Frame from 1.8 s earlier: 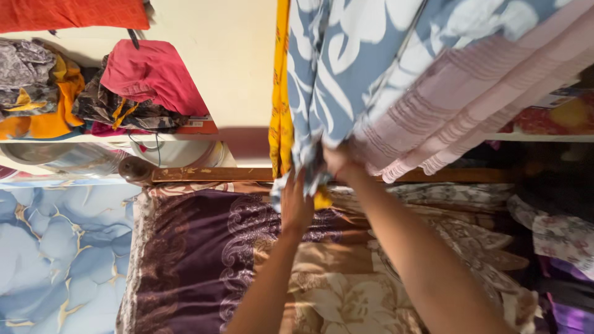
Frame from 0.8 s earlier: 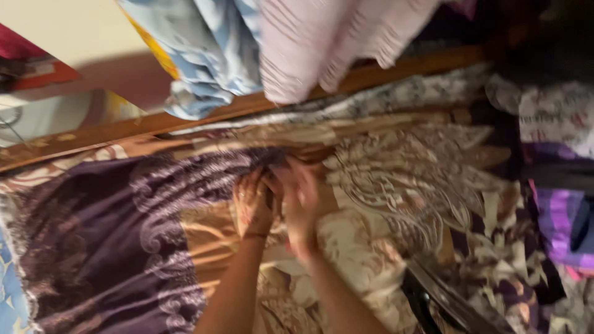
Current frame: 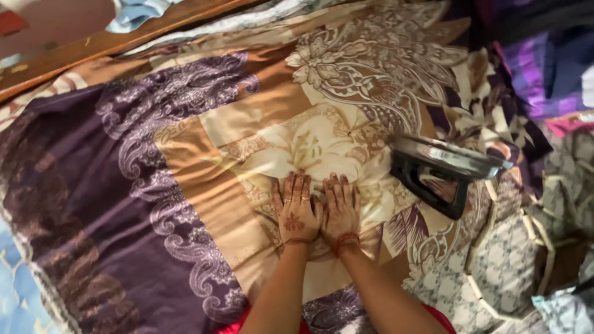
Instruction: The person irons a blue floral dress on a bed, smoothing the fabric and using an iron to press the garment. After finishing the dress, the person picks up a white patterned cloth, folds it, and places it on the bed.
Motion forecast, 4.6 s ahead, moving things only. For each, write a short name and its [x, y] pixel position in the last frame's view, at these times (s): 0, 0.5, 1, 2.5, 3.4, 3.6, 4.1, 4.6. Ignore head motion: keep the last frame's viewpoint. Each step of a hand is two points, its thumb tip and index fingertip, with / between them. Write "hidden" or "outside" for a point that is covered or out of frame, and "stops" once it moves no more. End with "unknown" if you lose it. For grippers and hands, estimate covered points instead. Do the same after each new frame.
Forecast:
black and silver iron: [442, 172] [442, 172] [472, 202] [533, 29] [524, 104] [536, 132] stops
left hand: [317, 200]/[306, 177] [319, 200]/[309, 177] [317, 197]/[308, 176] [350, 193]/[349, 181] [350, 196]/[346, 178] [346, 192]/[345, 174] [372, 203]/[373, 191] [437, 236]/[449, 228]
right hand: [320, 203]/[327, 181] [329, 205]/[332, 184] [448, 202]/[438, 189] [517, 27]/[520, 33] [462, 103]/[478, 96] [459, 107]/[472, 98] [515, 194]/[542, 175] outside

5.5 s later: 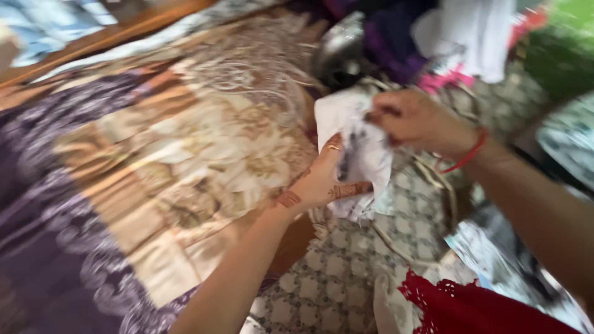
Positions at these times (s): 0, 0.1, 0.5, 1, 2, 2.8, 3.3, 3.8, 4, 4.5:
white and mauve patterned garment: [355, 153] [338, 166] [237, 180] [211, 199] [254, 197] [239, 174] [234, 147] stops
left hand: [362, 181]/[348, 128] [334, 166]/[321, 132] [199, 127]/[204, 118] [225, 152]/[199, 130] [223, 193]/[216, 185] [202, 175]/[181, 168] [254, 168]/[256, 160] [269, 171]/[254, 162] [260, 164]/[248, 161] [225, 146]/[224, 146]
right hand: [370, 118]/[375, 129] [332, 120]/[336, 127] [271, 148]/[262, 134] [248, 139]/[236, 121] [288, 164]/[291, 152] [262, 168]/[256, 164] [261, 172]/[259, 172] [274, 178]/[260, 161] [267, 166]/[262, 163] [277, 159]/[273, 158]

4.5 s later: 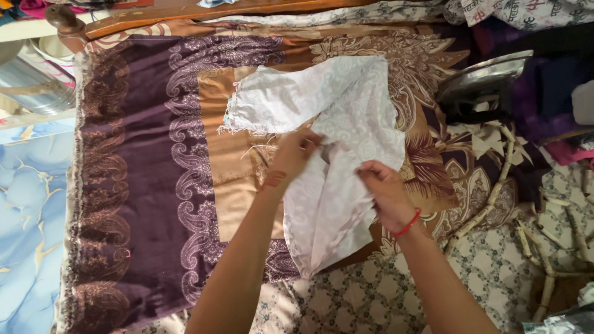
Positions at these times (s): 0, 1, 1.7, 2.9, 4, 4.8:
white and mauve patterned garment: [339, 148] [336, 135] [346, 152] [341, 142] [374, 168] [337, 184]
left hand: [316, 138]/[314, 138] [359, 165]/[362, 159] [282, 111]/[286, 97] [312, 123]/[315, 126] [343, 164]/[339, 137] [336, 121]/[344, 119]
right hand: [362, 173]/[359, 170] [388, 156]/[381, 141] [435, 160]/[424, 154] [376, 183]/[371, 161] [448, 124]/[442, 117] [358, 169]/[362, 145]

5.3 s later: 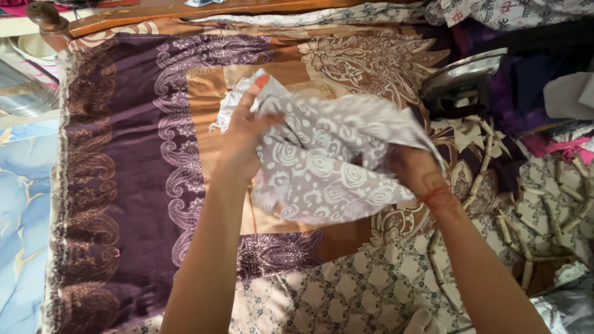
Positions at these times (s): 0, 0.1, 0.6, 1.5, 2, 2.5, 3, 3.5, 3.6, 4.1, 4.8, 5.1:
white and mauve patterned garment: [329, 158] [320, 167] [326, 168] [357, 166] [358, 159] [365, 145] [348, 175] [375, 160] [387, 159] [371, 173] [362, 194] [353, 200]
left hand: [280, 124]/[265, 81] [282, 134]/[257, 92] [313, 163]/[308, 138] [343, 165]/[333, 133] [313, 104]/[321, 99] [344, 99]/[333, 63] [354, 161]/[349, 132] [312, 149]/[330, 128] [305, 154]/[321, 137] [348, 141]/[357, 109] [345, 156]/[367, 106] [349, 150]/[362, 131]
right hand: [383, 164]/[383, 160] [369, 167]/[368, 154] [341, 162]/[343, 151] [439, 135]/[444, 112] [461, 109]/[467, 98] [332, 161]/[342, 156] [396, 124]/[393, 134] [501, 92]/[463, 95] [527, 92]/[482, 88] [406, 135]/[401, 119] [388, 154]/[385, 154] [379, 201]/[362, 174]

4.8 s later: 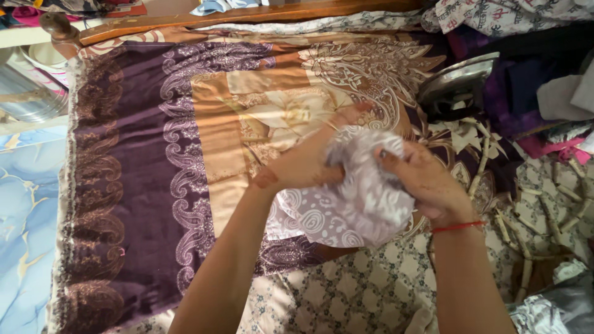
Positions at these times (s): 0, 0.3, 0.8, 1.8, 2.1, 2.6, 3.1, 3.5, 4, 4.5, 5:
white and mauve patterned garment: [357, 193] [349, 199] [384, 167] [386, 201] [383, 202] [358, 174] [362, 187] [374, 176] [338, 209] [339, 204] [334, 203]
left hand: [340, 157]/[359, 110] [344, 152]/[355, 134] [367, 178]/[359, 149] [360, 201]/[385, 151] [350, 192]/[356, 171] [302, 102]/[305, 90] [357, 154]/[346, 123] [335, 188]/[338, 168] [366, 173]/[343, 125] [331, 151]/[333, 139] [336, 158]/[332, 135]
right hand: [380, 154]/[378, 155] [373, 198]/[357, 174] [458, 98]/[454, 90] [423, 134]/[415, 111] [429, 136]/[420, 109] [440, 127]/[435, 110] [401, 140]/[384, 127] [440, 124]/[418, 109] [378, 160]/[383, 134] [380, 158]/[373, 145] [360, 161]/[371, 143]

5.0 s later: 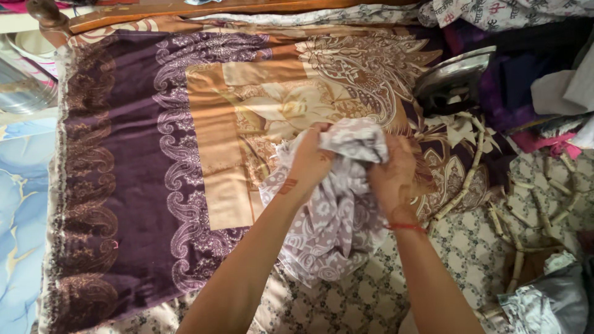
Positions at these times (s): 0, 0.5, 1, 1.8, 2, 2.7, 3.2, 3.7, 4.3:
left hand: [337, 153]/[333, 129] [326, 143]/[320, 126] [339, 158]/[342, 144] [346, 159]/[329, 136] [327, 155]/[317, 132] [321, 147]/[309, 130] [342, 158]/[328, 133] [349, 156]/[336, 138] [331, 168]/[336, 139]
right hand: [362, 157]/[373, 138] [371, 151]/[366, 124] [371, 147]/[379, 133] [371, 150]/[377, 132] [368, 155]/[374, 132] [360, 167]/[368, 138] [372, 157]/[383, 136] [370, 149]/[384, 133] [380, 157]/[375, 158]

